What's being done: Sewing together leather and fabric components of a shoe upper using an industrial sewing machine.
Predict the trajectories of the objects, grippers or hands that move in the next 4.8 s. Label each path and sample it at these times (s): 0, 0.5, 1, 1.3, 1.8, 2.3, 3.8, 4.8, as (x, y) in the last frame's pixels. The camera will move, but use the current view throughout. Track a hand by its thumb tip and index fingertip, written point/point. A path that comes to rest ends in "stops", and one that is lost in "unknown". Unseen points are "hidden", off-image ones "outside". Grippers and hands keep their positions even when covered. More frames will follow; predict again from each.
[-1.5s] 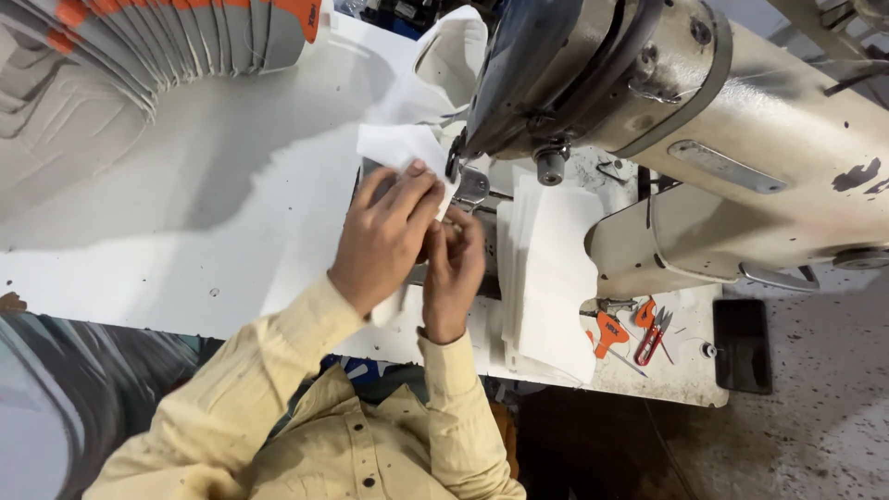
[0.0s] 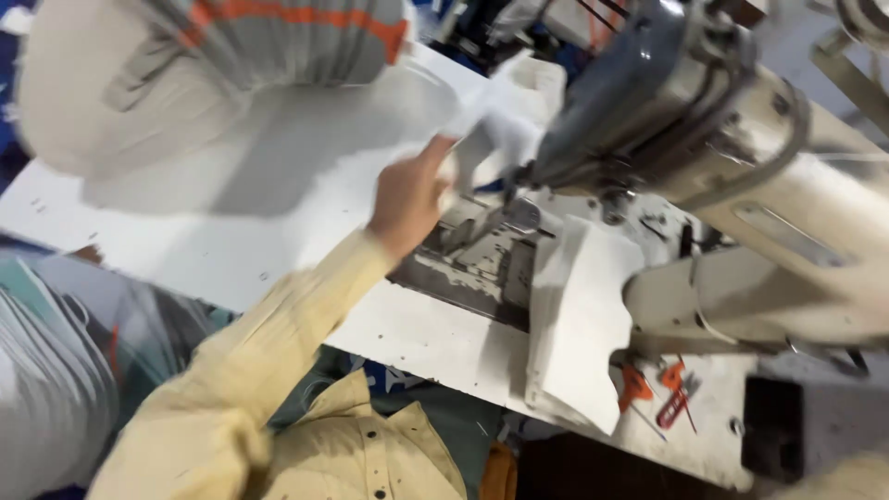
white shoe upper with grey and blue panels: hidden hidden (290, 171) (318, 195) (350, 223) (350, 223) (366, 214) (414, 204)
white fabric collar lining: hidden hidden hidden hidden (603, 311) (621, 301) (362, 328) (402, 310)
left hand: (450, 178)/(452, 133) (291, 132)/(263, 93) (266, 264)/(253, 238) (388, 313)/(380, 288) (573, 388)/(581, 370) (599, 319)/(598, 311) (352, 302)/(351, 288) (407, 281)/(411, 242)

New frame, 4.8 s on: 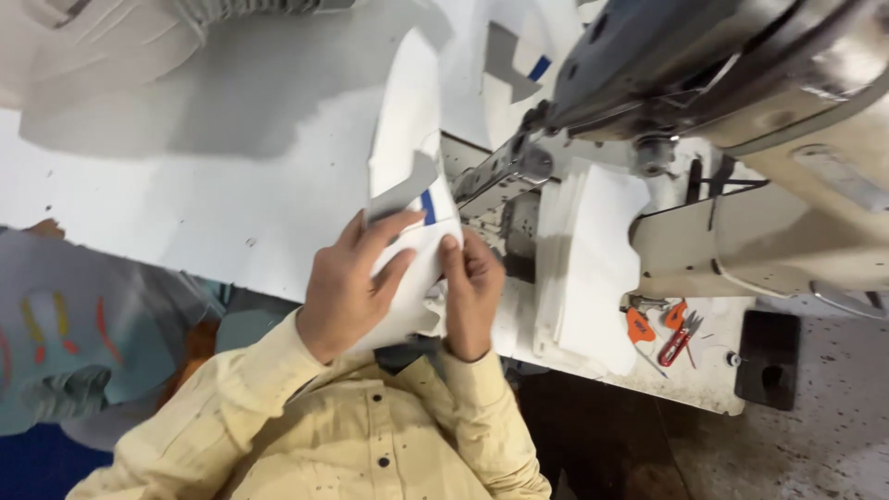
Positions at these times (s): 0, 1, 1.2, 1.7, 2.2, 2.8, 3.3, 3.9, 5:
white shoe upper with grey and blue panels: (411, 160) (477, 82) (489, 80) (494, 80) (490, 69) (490, 88) (495, 75) (481, 115) (487, 148)
white fabric collar lining: (410, 285) (478, 199) (481, 204) (461, 192) (452, 195) (423, 208) (438, 188) (479, 229) (478, 192)
left hand: (413, 251)/(415, 208) (470, 166)/(483, 146) (477, 174)/(488, 150) (470, 158)/(477, 145) (470, 150)/(478, 144) (466, 157)/(478, 146) (480, 141)/(484, 127) (478, 193)/(470, 151) (454, 260)/(498, 217)
right hand: (450, 238)/(441, 228) (552, 123)/(547, 115) (527, 104)/(538, 89) (824, 277)/(767, 250) outside (729, 312)/(818, 307) (553, 286)/(547, 256) (522, 244)/(515, 244) (523, 264)/(508, 230)

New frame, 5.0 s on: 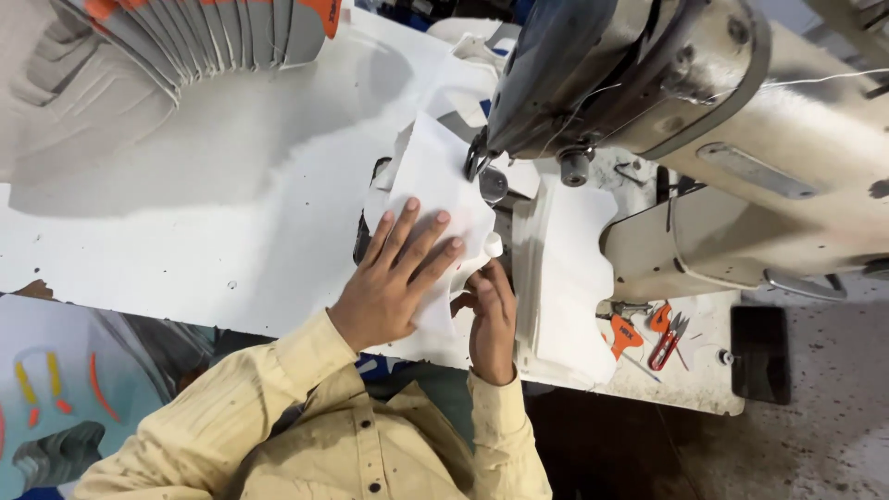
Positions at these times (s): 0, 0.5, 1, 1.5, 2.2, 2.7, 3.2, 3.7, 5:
white shoe upper with grey and blue panels: (451, 174) (450, 209) (460, 214) (441, 197) (431, 180) (432, 183) (428, 184) stops
white fabric collar lining: (433, 215) (427, 203) (434, 200) (440, 203) (439, 145) (424, 163) (425, 164) (425, 164) (442, 162)
left hand: (422, 280)/(454, 236) (416, 243)/(412, 235) (435, 249)/(447, 218) (434, 276)/(461, 245) (415, 172)/(435, 154) (408, 227)/(436, 203) (418, 229)/(441, 203) (441, 219)/(452, 197) (449, 224)/(460, 190)
right hand: (486, 277)/(472, 248) (497, 259)/(467, 262) (479, 238)/(446, 243) (471, 240)/(447, 250) (449, 185)/(406, 171) (440, 208)/(424, 196) (424, 238)/(424, 216) (435, 223)/(428, 210) (463, 228)/(467, 206)

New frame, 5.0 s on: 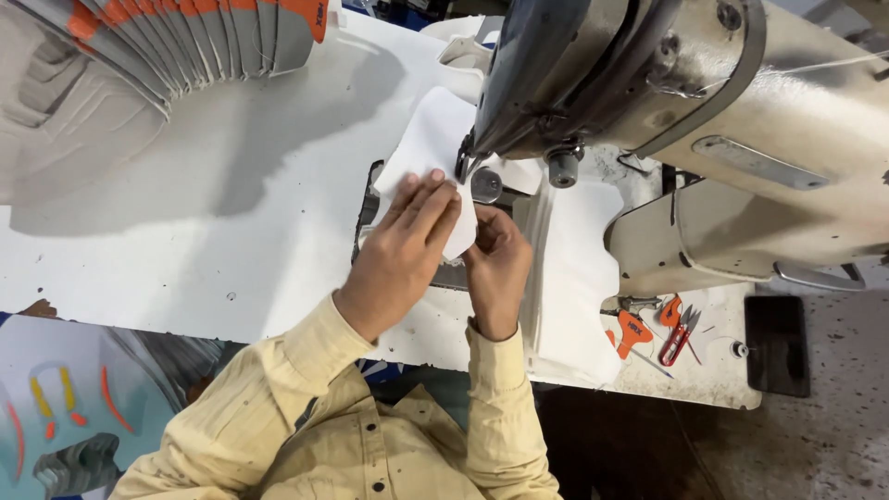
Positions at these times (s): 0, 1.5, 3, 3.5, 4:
white shoe upper with grey and blue panels: (414, 194) (392, 190) (421, 209) (423, 61) (419, 131)
white fabric collar lining: (433, 167) (427, 140) (414, 133) (417, 44) hidden
left hand: (442, 233)/(451, 196) (437, 187)/(431, 178) (431, 222)/(379, 167) (427, 132)/(423, 126) (23, 154)/outside
right hand: (460, 234)/(463, 210) (427, 198)/(411, 189) unknown

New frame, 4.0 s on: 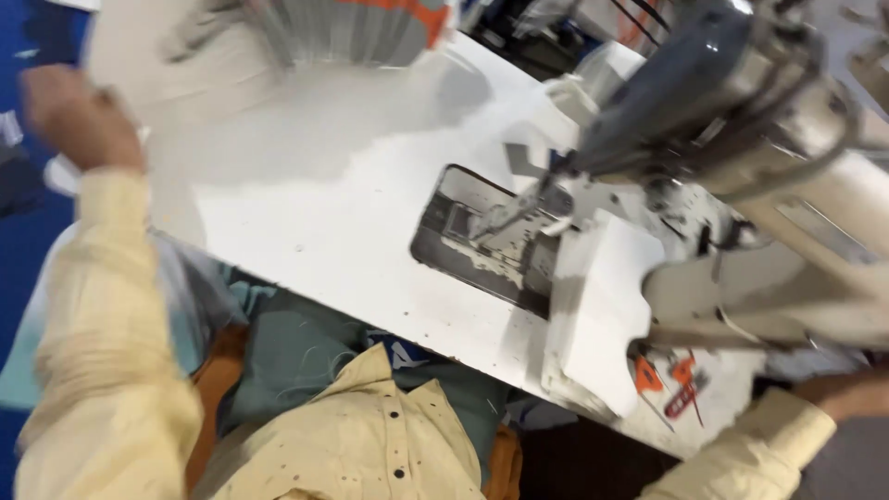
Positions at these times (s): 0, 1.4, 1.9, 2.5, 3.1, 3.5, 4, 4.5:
white shoe upper with grey and blue panels: hidden (363, 218) (374, 198) (380, 194) (385, 195) (416, 167) (489, 104) (480, 102)
white fabric collar lining: hidden (382, 337) (371, 310) (381, 300) (380, 300) (408, 282) (447, 214) (439, 210)
left hand: (105, 107)/(82, 84) (371, 325)/(374, 309) (364, 292)/(366, 273) (372, 280)/(370, 265) (375, 279)/(372, 262) (415, 251)/(418, 212) (463, 176)/(478, 138) (462, 175)/(466, 165)

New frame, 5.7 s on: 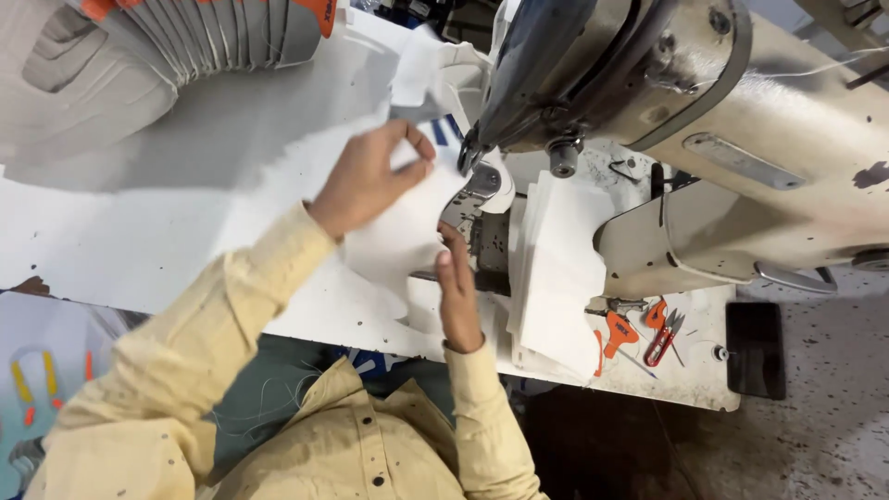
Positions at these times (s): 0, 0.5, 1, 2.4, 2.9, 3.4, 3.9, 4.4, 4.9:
white shoe upper with grey and blue panels: (428, 111) (441, 137) (452, 168) (432, 183) (433, 179) (424, 178) (424, 177) (413, 187) (417, 190)
white fabric collar lining: (400, 222) (444, 241) (434, 222) (435, 210) (430, 156) (417, 151) (420, 164) (412, 160) (424, 190)
left hand: (430, 170)/(423, 159) (430, 202)/(429, 180) (435, 171)/(418, 131) (421, 277)/(458, 250) (429, 197)/(435, 187) (412, 204)/(427, 187) (418, 225)/(435, 205) (432, 223)/(441, 196) (464, 266)/(467, 238)
right hand: (450, 256)/(442, 228) (492, 245)/(489, 252) (469, 252)/(484, 231) (467, 250)/(450, 258) (441, 204)/(408, 195) (441, 200)/(415, 198) (421, 237)/(421, 215) (436, 233)/(435, 212) (478, 255)/(482, 236)

